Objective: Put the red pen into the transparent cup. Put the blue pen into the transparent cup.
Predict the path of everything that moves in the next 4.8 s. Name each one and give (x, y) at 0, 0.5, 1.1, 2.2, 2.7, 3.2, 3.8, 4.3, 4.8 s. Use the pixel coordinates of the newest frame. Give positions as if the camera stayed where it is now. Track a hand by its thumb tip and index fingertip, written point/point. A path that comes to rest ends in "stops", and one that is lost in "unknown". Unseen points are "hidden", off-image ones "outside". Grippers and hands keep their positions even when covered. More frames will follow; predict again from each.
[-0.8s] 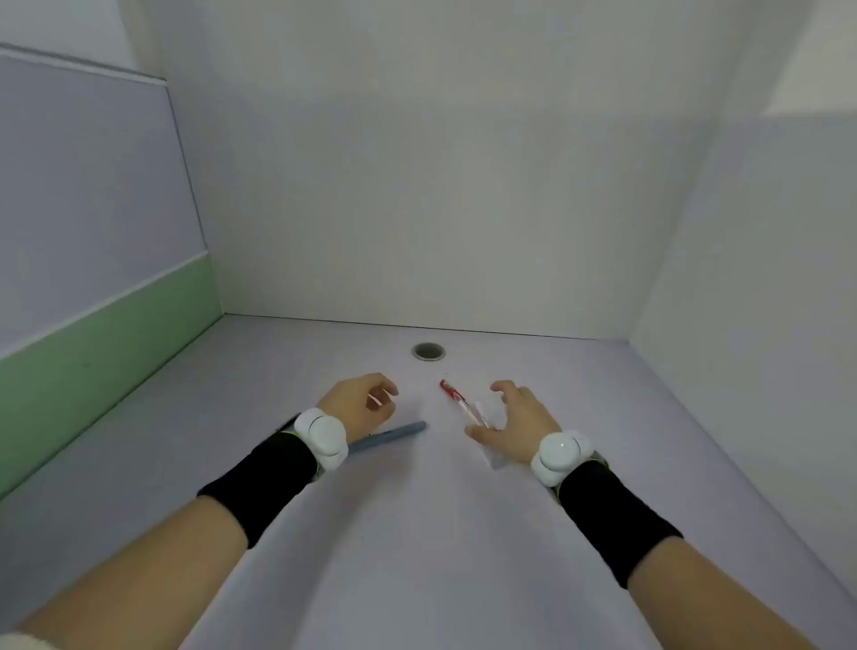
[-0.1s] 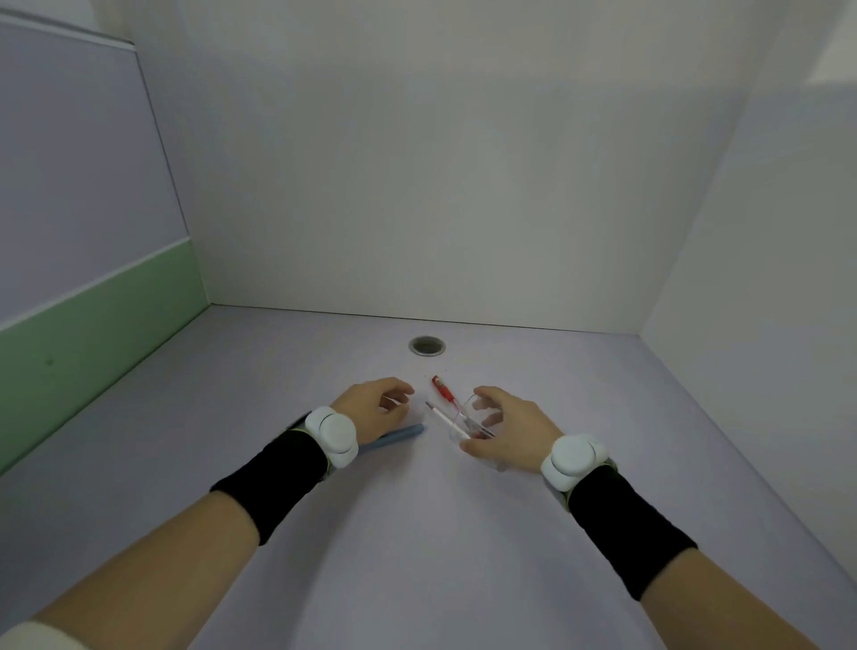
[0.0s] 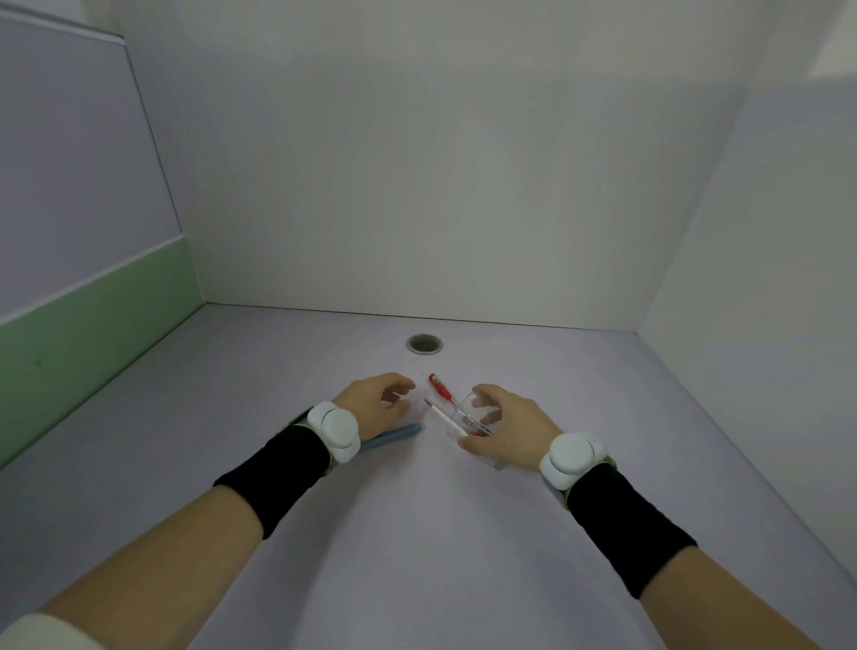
transparent cup: (477, 422) (473, 414) (473, 412) (474, 409) (475, 406) (474, 396) (460, 386) (454, 384) (452, 394)
red pen: (455, 403) (454, 400) (454, 403) (446, 405) (447, 407) (443, 378) (438, 348) (444, 352) (436, 367)
white pen: (447, 418) (450, 411) (445, 410) (440, 405) (434, 405) (434, 379) (433, 349) (439, 356) (431, 370)
left hand: (405, 403)/(412, 387) (431, 391)/(430, 371) (425, 379)/(432, 375) (415, 404)/(426, 390) (421, 405)/(427, 395) (416, 378)/(420, 358) (417, 361)/(418, 324) (390, 429)/(394, 413) (381, 437)/(385, 427)
right hand: (459, 439)/(472, 385) (458, 429)/(469, 376) (456, 427)/(467, 375) (454, 425)/(467, 373) (455, 423)/(467, 372) (450, 407)/(464, 357) (441, 396)/(457, 354) (435, 394)/(456, 354) (435, 407)/(451, 364)

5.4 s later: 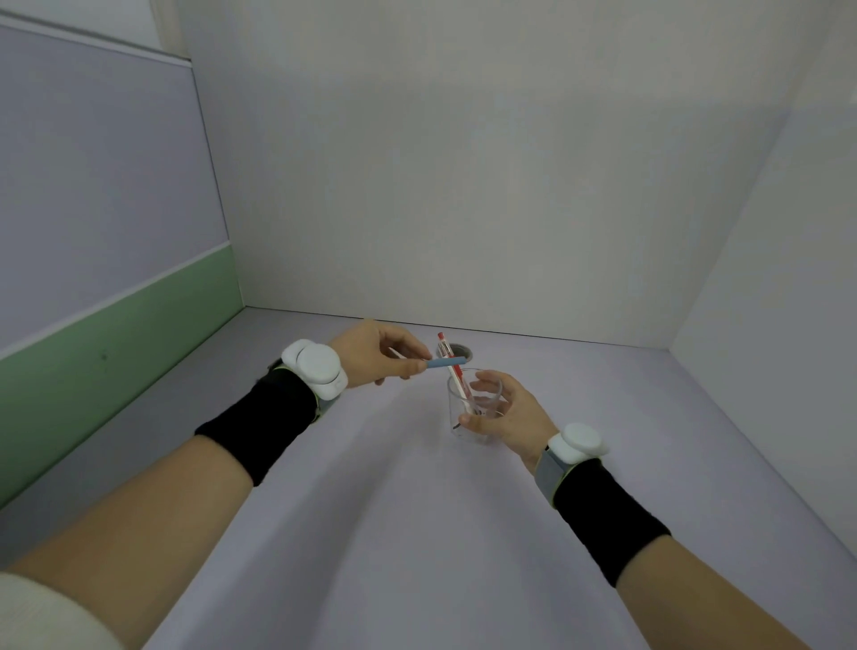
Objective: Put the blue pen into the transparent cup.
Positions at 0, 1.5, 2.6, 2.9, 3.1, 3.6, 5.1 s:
transparent cup: (475, 403) (469, 410) (463, 407) (456, 400) (455, 390) (439, 351) (410, 332)
red pen: (461, 378) (463, 372) (452, 367) (445, 362) (444, 353) (430, 318) (402, 308)
blue pen: (415, 365) (453, 380) (444, 376) (437, 372) (435, 364) (422, 323) (396, 314)
left hand: (424, 368)/(428, 361) (436, 347)/(443, 337) (451, 406)/(448, 376) (445, 402)/(439, 370) (442, 392)/(437, 359) (430, 347)/(420, 326) (398, 336)/(397, 317)
right hand: (457, 420)/(473, 378) (452, 426)/(468, 379) (449, 421)/(466, 373) (447, 414)/(464, 357) (448, 410)/(463, 356) (440, 363)/(449, 335) (411, 346)/(426, 326)

